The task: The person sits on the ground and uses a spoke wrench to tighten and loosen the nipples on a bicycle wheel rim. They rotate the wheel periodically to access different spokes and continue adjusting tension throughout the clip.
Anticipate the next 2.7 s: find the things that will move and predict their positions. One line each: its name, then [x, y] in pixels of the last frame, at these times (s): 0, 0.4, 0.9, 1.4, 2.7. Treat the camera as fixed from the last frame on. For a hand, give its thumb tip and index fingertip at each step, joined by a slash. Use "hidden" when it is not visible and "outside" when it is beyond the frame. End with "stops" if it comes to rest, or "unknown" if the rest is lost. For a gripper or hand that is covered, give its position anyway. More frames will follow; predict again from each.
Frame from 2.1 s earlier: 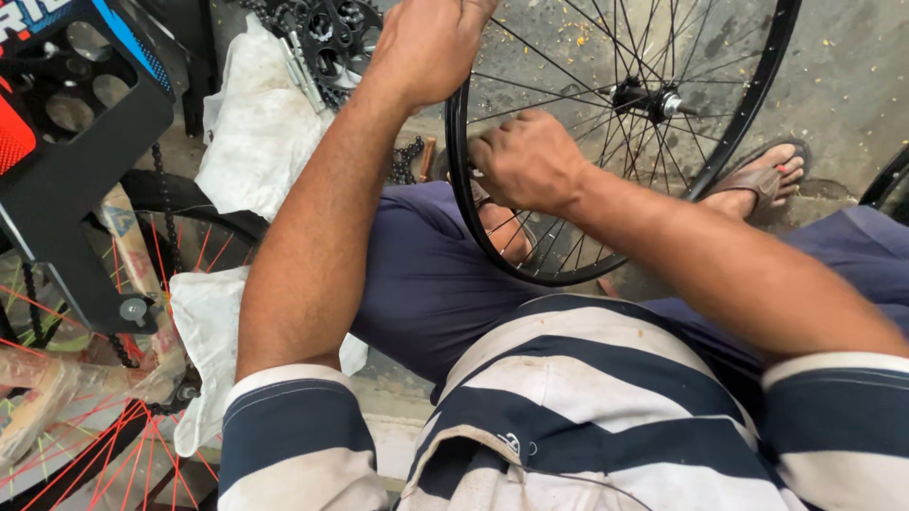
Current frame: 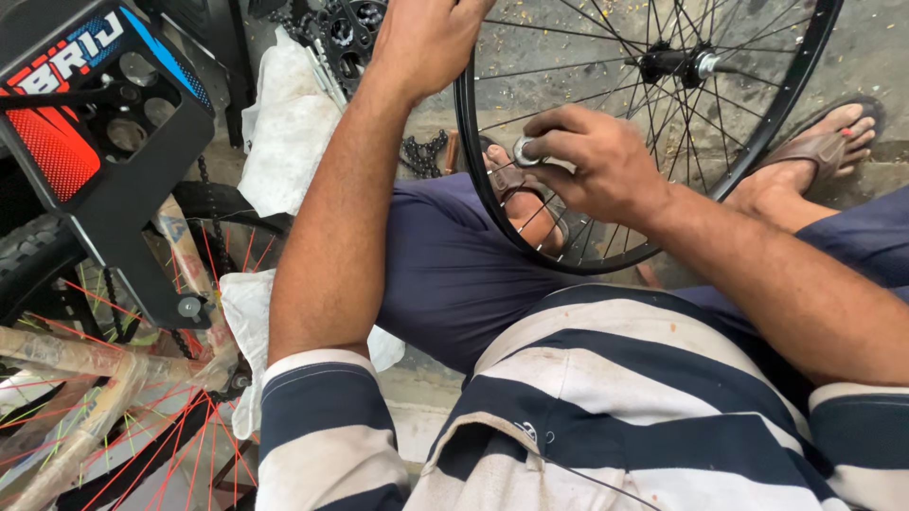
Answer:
round silver spoke wrench: [527, 150] [502, 166] [499, 165] [501, 158] [505, 166]
right hand: [529, 180]/[530, 157] [508, 164]/[497, 149] [509, 180]/[511, 158] [502, 166]/[504, 149] [510, 192]/[500, 156]

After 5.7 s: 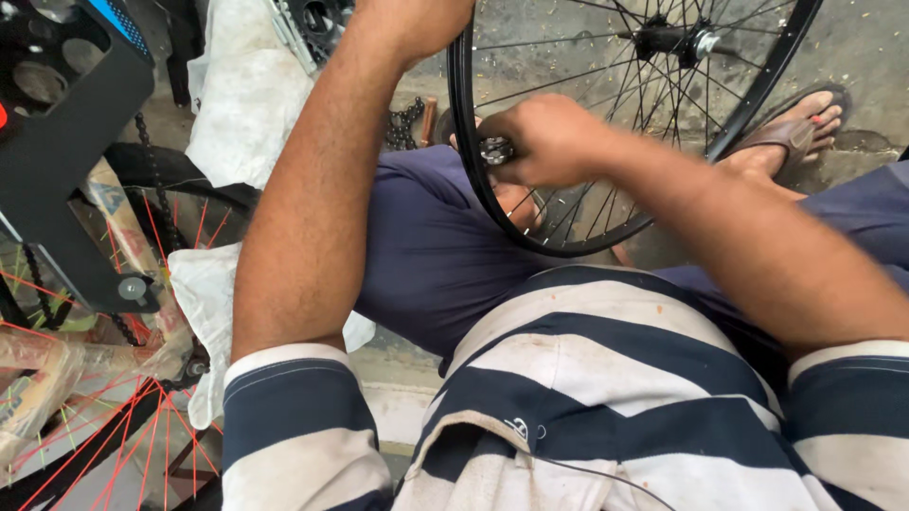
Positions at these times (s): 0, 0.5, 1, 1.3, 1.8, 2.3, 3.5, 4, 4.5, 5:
round silver spoke wrench: [496, 149] [489, 148] [519, 69] [503, 51] [485, 73] [474, 81] hidden [488, 101] hidden hidden
right hand: [501, 181]/[488, 137] [485, 157]/[483, 133] [520, 94]/[531, 66] [495, 78]/[502, 49] [487, 103]/[470, 55] [481, 115]/[480, 81] [480, 106]/[487, 87] [482, 129]/[482, 95] [476, 117]/[496, 87] [486, 102]/[495, 88]

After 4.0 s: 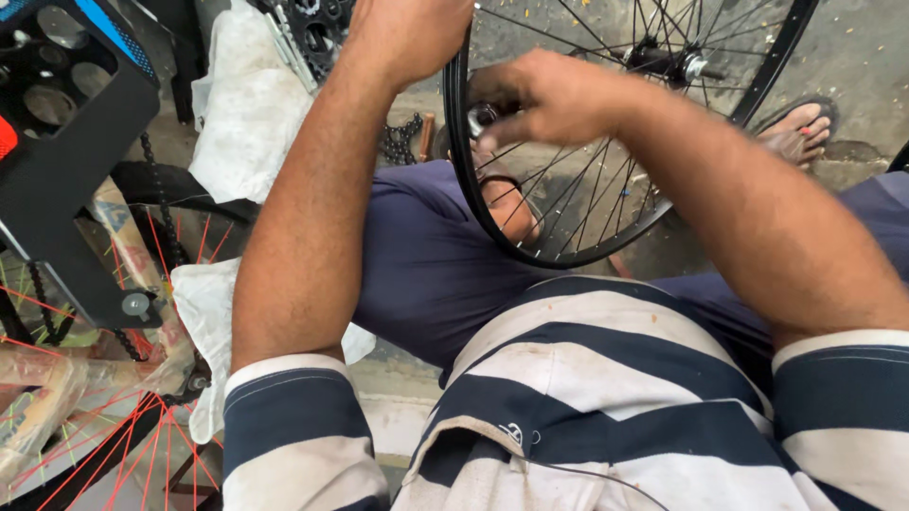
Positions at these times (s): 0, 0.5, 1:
right hand: [478, 145]/[477, 112] [472, 132]/[491, 103] [481, 119]/[490, 105]

